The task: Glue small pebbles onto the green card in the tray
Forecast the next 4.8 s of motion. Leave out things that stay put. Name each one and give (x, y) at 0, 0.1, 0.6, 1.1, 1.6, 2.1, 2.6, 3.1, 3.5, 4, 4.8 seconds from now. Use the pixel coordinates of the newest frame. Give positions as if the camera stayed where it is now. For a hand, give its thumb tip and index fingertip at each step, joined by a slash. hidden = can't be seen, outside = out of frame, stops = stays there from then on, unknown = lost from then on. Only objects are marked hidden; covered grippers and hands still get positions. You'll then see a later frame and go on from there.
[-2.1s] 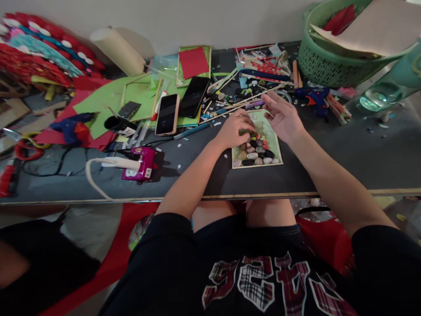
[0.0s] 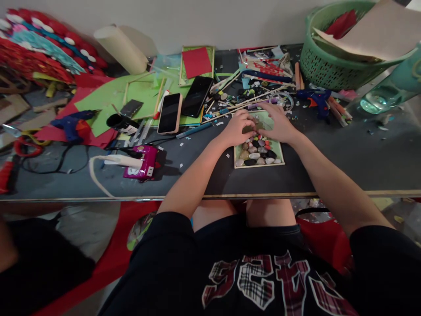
roll of thin white tape: (282, 102) (282, 102) (282, 102) (282, 102) (282, 102) (282, 102) (282, 102) (282, 102) (282, 102) (280, 102) (278, 94)
left hand: (256, 134)/(254, 133) (256, 133)/(254, 133) (255, 133)/(254, 136) (254, 133)/(252, 136) (253, 133)/(251, 136) (250, 114)/(250, 121) (241, 104)/(242, 115) (223, 97)/(223, 97) (222, 91)/(219, 93) (217, 91)/(220, 90) (247, 110)/(246, 105)
right hand: (255, 133)/(252, 108) (256, 132)/(252, 108) (254, 133)/(253, 108) (256, 133)/(253, 109) (256, 132)/(252, 109) (254, 134)/(252, 109) (254, 134)/(253, 109) (253, 133)/(252, 111) (265, 116)/(259, 112) (272, 108)/(273, 105) (271, 107)/(270, 109)

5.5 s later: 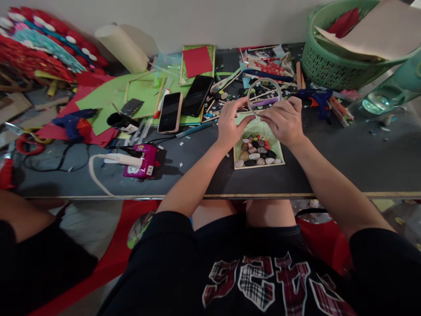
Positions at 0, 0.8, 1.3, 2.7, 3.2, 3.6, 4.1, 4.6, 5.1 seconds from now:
roll of thin white tape: (264, 97) (260, 103) (259, 105) (262, 104) (263, 103) (260, 106) (251, 107) hidden hidden
left hand: (256, 116)/(248, 99) (252, 128)/(245, 89) (253, 127)/(246, 91) (250, 117)/(252, 100) (252, 121)/(251, 102) (254, 123)/(250, 101) (253, 124)/(254, 101) (256, 120)/(258, 114) (259, 124)/(257, 121)

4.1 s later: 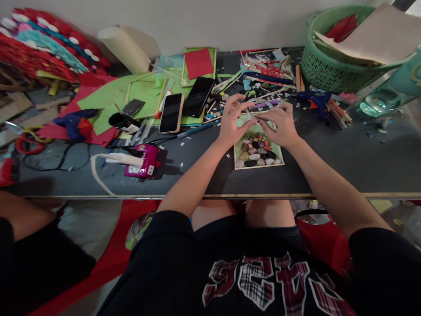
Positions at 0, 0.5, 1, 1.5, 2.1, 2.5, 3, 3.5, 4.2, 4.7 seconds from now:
roll of thin white tape: (252, 109) hidden hidden hidden hidden hidden hidden (246, 116) stops
left hand: (253, 125)/(254, 103) (256, 122)/(258, 115) (259, 125)/(257, 122) (258, 123)/(256, 118) (257, 124)/(256, 123) (260, 124)/(261, 122) (258, 123)/(258, 113) (239, 106)/(247, 107) (244, 114)/(254, 118) (246, 112)/(257, 101)
right hand: (259, 120)/(253, 119) (260, 118)/(255, 117) (260, 122)/(258, 124) (260, 120)/(257, 122) (260, 125)/(257, 126) (262, 125)/(260, 127) (261, 115)/(256, 117) (260, 114)/(253, 116) (252, 123)/(253, 122) (261, 117)/(261, 116)

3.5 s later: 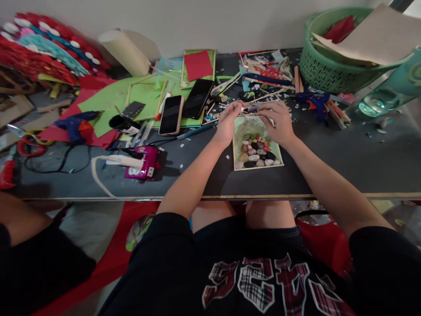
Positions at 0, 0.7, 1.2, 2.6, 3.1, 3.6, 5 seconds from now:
roll of thin white tape: (245, 118) (244, 118) (245, 118) hidden hidden (224, 110) (224, 110)
black oval pebble: hidden hidden hidden hidden (258, 94) (258, 131) (260, 132)
left hand: (237, 108)/(246, 108) (242, 116)/(253, 119) (245, 113)/(256, 102) (254, 92)/(258, 89) (263, 104)/(256, 93) (261, 134)/(263, 133) (256, 131)/(258, 129)
right hand: (259, 115)/(252, 117) (251, 124)/(252, 123) (260, 118)/(260, 117) (275, 106)/(275, 100) (274, 103)/(271, 100) stops

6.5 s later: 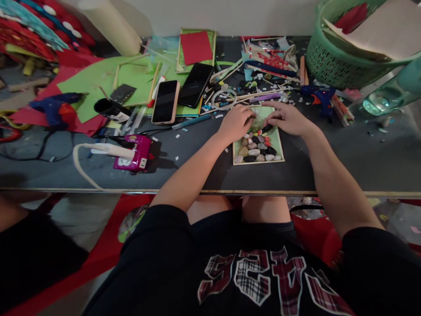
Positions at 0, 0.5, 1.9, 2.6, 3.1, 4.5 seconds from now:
left hand: (252, 119)/(256, 120) (252, 119)/(256, 119) (252, 118)/(258, 118) (251, 119)/(266, 124) (252, 121)/(266, 127) (238, 107)/(245, 104)
right hand: (263, 123)/(257, 105) (268, 129)/(259, 103) (269, 124)/(264, 102) (268, 122)/(263, 103) (264, 128)/(262, 103) (278, 103)/(284, 88)

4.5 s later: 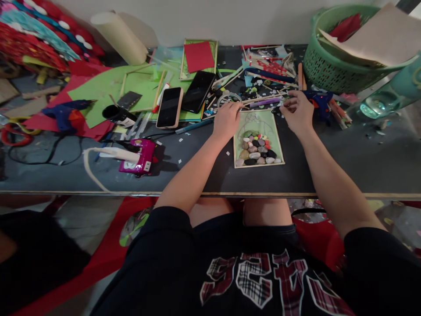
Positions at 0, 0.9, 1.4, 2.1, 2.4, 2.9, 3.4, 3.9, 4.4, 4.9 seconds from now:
roll of thin white tape: (229, 103) (239, 108) (239, 108) (239, 108) (239, 108) (239, 108) (239, 108) (239, 108) hidden hidden
small tan pebble: hidden hidden (215, 109) (257, 113) stops
left hand: (239, 112)/(245, 109) (219, 109)/(221, 110) (218, 111)/(218, 109) (258, 121)/(258, 109) (258, 121)/(258, 106) (258, 119)/(255, 117) (258, 117)/(255, 119) stops
right hand: (277, 108)/(283, 93) (277, 107)/(278, 94) (276, 108)/(276, 96) (257, 118)/(258, 104) (258, 116)/(260, 102) (260, 114)/(259, 102) (259, 119)/(258, 102) (257, 116)/(273, 84) (258, 115)/(272, 83) (257, 116)/(263, 88)

